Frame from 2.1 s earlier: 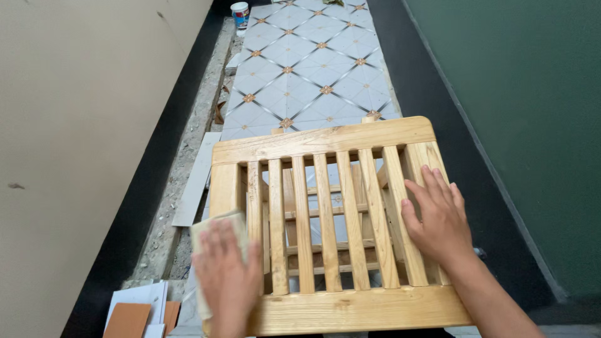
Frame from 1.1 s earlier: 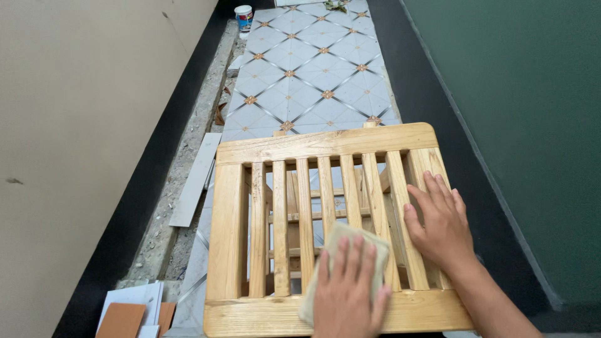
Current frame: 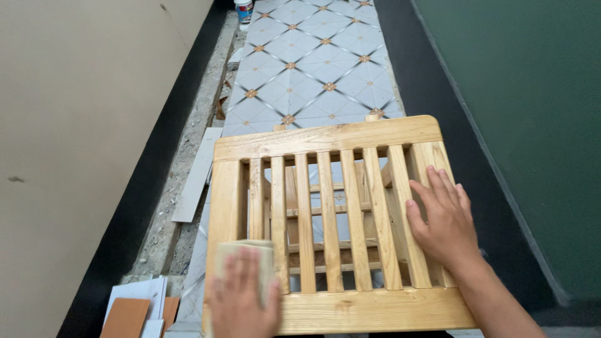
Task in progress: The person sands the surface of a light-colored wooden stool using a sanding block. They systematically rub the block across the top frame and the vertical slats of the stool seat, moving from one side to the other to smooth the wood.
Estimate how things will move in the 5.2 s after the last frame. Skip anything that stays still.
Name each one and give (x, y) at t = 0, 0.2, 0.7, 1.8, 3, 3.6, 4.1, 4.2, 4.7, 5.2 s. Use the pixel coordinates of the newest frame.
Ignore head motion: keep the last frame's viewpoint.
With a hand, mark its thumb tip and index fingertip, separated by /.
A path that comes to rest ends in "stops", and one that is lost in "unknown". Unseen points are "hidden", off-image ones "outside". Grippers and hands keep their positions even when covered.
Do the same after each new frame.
folded beige sanding pad: (244, 284) (225, 254) (334, 277) (217, 279) (330, 257) (362, 279) (426, 250) (439, 268) (393, 227) (347, 282)
left hand: (274, 280)/(250, 247) (255, 236)/(226, 214) (376, 292)/(357, 250) (250, 267)/(219, 238) (361, 272)/(351, 229) (284, 275)/(288, 253) (291, 271)/(273, 235) stops
right hand: (410, 203)/(413, 182) (410, 204)/(412, 182) (414, 203)/(416, 181) (411, 203)/(414, 182) (412, 204)/(414, 183) (339, 285)/(337, 243) (403, 235)/(419, 195) (411, 251)/(430, 210) (369, 215)/(384, 178) (323, 274)/(330, 230)

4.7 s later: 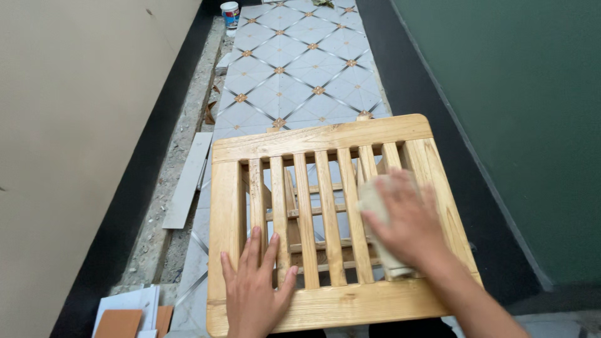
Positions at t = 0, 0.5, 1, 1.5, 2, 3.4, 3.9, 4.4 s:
folded beige sanding pad: (391, 223) (350, 278) (401, 273) (436, 245) (405, 230) (354, 184) (355, 145) (390, 274)
left hand: (293, 270)/(273, 234) (295, 272)/(275, 238) (279, 268)/(266, 241) (281, 267)/(270, 242) (280, 265)/(271, 241) (293, 272)/(270, 242) (292, 274)/(268, 245) (283, 270)/(268, 243)
right hand: (368, 212)/(381, 177) (325, 271)/(331, 227) (380, 265)/(395, 223) (411, 231)/(426, 194) (382, 219)/(390, 181) (330, 180)/(334, 149) (329, 132)/(341, 110) (372, 298)/(369, 252)

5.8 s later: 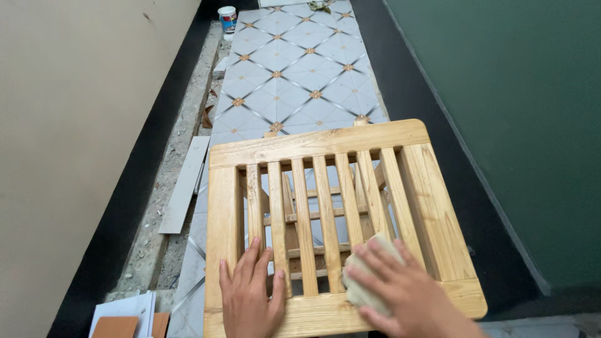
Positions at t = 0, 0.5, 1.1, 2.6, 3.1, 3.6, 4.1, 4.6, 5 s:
folded beige sanding pad: (377, 280) (405, 257) (423, 241) (420, 215) (269, 196) (408, 278) (335, 150) (229, 212) (271, 302)
left hand: (279, 272)/(268, 248) (277, 271)/(266, 248) (291, 276)/(274, 243) (269, 272)/(256, 249) (265, 270)/(236, 242) (265, 272)/(253, 250) (271, 273)/(250, 248) (217, 291)/(208, 264) (221, 280)/(221, 262)
right hand: (359, 308)/(347, 265) (380, 255)/(375, 215) (397, 232)/(401, 192) (391, 207)/(397, 173) (245, 201)/(249, 167) (386, 288)/(386, 244) (307, 144)/(317, 117) (195, 222)/(195, 193) outside/(235, 325)

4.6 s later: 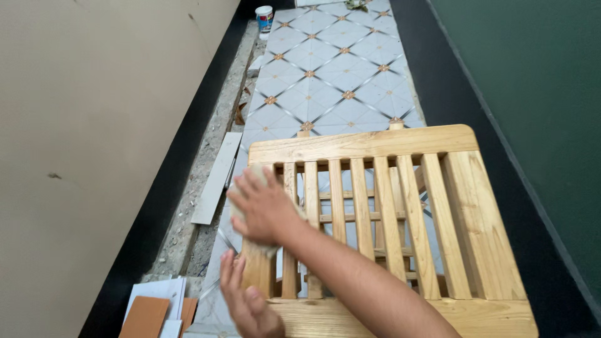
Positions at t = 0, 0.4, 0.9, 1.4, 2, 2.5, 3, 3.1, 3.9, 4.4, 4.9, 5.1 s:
folded beige sanding pad: (261, 208) (299, 301) (479, 281) (389, 143) (251, 253) (414, 292) (442, 195) (437, 168) (389, 268) (384, 288) (410, 280) (420, 257)
left hand: (251, 287)/(241, 259) (253, 277)/(254, 258) (289, 274)/(272, 246) (297, 270)/(278, 244) (253, 304)/(252, 288) (284, 287)/(276, 261) (289, 283)/(275, 259) (291, 284)/(276, 259) (288, 288)/(274, 264) (301, 289)/(289, 257) (317, 281)/(296, 249) (321, 284)/(297, 250)
right hand: (229, 216)/(229, 188) outside/(263, 320) (450, 276)/(448, 231) (361, 132)/(371, 110) (223, 278)/(216, 245) (393, 316)/(387, 276) (417, 185)/(424, 155) (409, 153)/(423, 126) (362, 281)/(357, 236) (369, 307)/(358, 263) (387, 278)/(378, 237) (390, 252)/(388, 212)

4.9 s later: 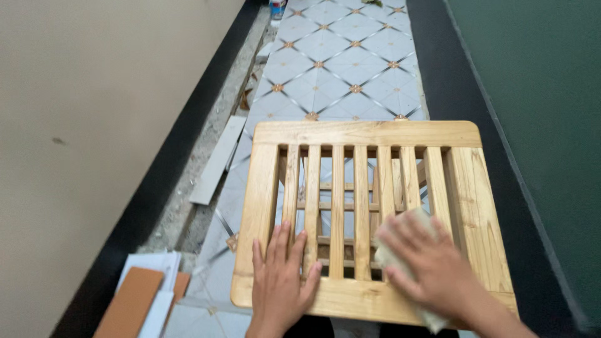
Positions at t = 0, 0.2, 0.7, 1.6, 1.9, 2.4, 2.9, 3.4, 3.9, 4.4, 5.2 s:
folded beige sanding pad: (413, 267) (424, 246) (389, 256) (422, 284) (442, 239) (407, 280) (447, 243) (417, 286) (385, 254) (467, 255) (444, 243)
right hand: (390, 264)/(384, 224) (394, 240)/(395, 200) (363, 254)/(361, 213) (399, 297)/(401, 249) (408, 228)/(427, 187) (384, 293)/(383, 252) (420, 229)/(429, 192) (394, 307)/(401, 261) (359, 256)/(373, 210) (435, 249)/(457, 209) (411, 237)/(433, 193)

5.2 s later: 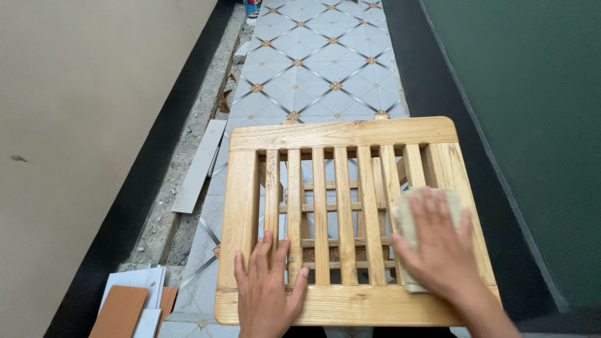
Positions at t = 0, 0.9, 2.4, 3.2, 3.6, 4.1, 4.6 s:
folded beige sanding pad: (428, 238) (384, 276) (391, 239) (451, 226) (459, 227) (343, 248) (321, 260)
left hand: (303, 271)/(282, 238) (300, 273)/(279, 241) (303, 273)/(281, 241) (302, 272)/(282, 241) (302, 272)/(282, 240) (293, 271)/(277, 241) (358, 277)/(329, 243)
right hand: (396, 234)/(416, 189) (367, 300)/(369, 248) (367, 243)/(374, 193) (423, 220)/(441, 181) (427, 223)/(446, 181) (316, 249)/(328, 205) (435, 250)/(432, 222)

